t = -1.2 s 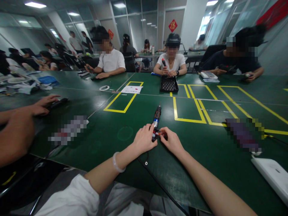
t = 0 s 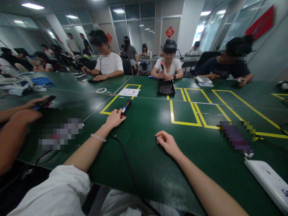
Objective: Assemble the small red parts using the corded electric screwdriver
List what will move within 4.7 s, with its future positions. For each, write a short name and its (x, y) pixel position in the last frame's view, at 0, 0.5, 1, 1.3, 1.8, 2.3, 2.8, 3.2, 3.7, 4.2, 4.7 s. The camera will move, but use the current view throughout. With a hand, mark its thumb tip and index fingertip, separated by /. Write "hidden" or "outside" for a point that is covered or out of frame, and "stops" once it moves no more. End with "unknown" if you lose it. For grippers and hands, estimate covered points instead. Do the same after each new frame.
black and blue corded electric screwdriver: (125, 109) (120, 106) (117, 107) (117, 107) (117, 107) (117, 107) (119, 106) (118, 107) (137, 115) (153, 127) (154, 127)
left hand: (125, 117)/(122, 111) (119, 114)/(116, 108) (133, 113)/(134, 113) (156, 133)/(158, 127) (157, 137)/(156, 137) (155, 139)/(156, 136) (125, 118)/(123, 108) (117, 118)/(117, 111) (140, 128)/(136, 120) (153, 145)/(152, 132) (153, 145)/(153, 131)

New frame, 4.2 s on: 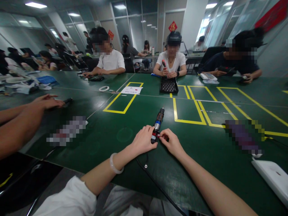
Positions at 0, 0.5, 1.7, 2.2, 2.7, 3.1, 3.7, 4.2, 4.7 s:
black and blue corded electric screwdriver: (158, 125) (158, 125) (130, 108) (125, 105) stops
left hand: (156, 143)/(156, 130) (157, 143)/(157, 129) (130, 116)/(127, 108) (125, 112)/(121, 109) (146, 118)/(146, 119) (163, 136)/(166, 133) (162, 137)/(160, 135) (160, 136)/(160, 134) (153, 129)/(154, 127)

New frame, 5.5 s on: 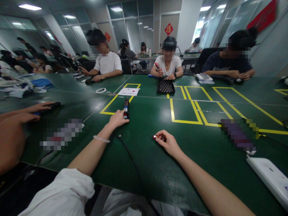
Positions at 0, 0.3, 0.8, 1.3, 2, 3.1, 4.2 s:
black and blue corded electric screwdriver: (126, 110) (138, 116) (154, 126) (153, 126) (144, 119) (119, 106) (119, 108)
left hand: (129, 120)/(125, 113) (143, 129)/(138, 119) (154, 144)/(153, 130) (157, 143)/(154, 129) (145, 129)/(142, 120) (119, 112)/(117, 111) (156, 136)/(156, 139)

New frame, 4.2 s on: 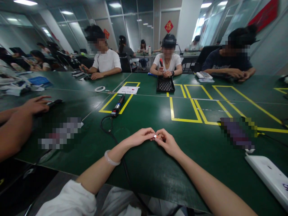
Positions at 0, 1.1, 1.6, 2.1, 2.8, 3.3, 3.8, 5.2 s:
black and blue corded electric screwdriver: (118, 106) (118, 106) (118, 106) (120, 105) (149, 120) (153, 123) (152, 123) (117, 103)
left hand: (155, 135)/(156, 137) (154, 137)/(155, 135) (139, 120)/(141, 115) (121, 116)/(117, 110) (152, 135)/(149, 124) (154, 140)/(153, 126) (154, 137)/(151, 125) (118, 109)/(115, 108)

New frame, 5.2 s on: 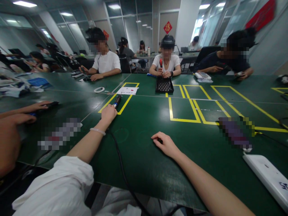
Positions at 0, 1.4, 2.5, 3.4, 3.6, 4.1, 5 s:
left hand: (116, 110)/(114, 108) (155, 134)/(154, 137) (154, 138)/(154, 138) (153, 136)/(154, 135) (153, 135)/(153, 134) (154, 134)/(152, 138) (121, 116)/(117, 111)
right hand: (155, 141)/(152, 140) (154, 137)/(154, 133) (156, 136)/(156, 136) (156, 136)/(155, 134) stops

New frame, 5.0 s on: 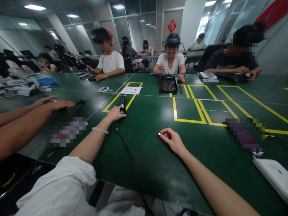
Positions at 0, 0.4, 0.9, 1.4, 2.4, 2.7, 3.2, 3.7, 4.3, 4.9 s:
black and blue corded electric screwdriver: (123, 106) (140, 114) (157, 123) (157, 124) (138, 112) (126, 105) (124, 103) (123, 105) stops
left hand: (126, 115)/(122, 110) (145, 126)/(140, 118) (158, 142)/(156, 128) (157, 142)/(156, 126) (139, 121)/(136, 112) (128, 112)/(124, 107) (124, 107)/(122, 107) (161, 133)/(164, 129) (161, 137)/(160, 134) (159, 135)/(160, 132)
right hand: (161, 135)/(161, 134) (162, 135)/(161, 133) (163, 136)/(162, 134) (163, 138)/(160, 134) (161, 142)/(158, 138) (161, 141)/(158, 139) (161, 140)/(158, 139) (160, 139)/(159, 133) (161, 136)/(161, 134) (161, 137)/(161, 134)

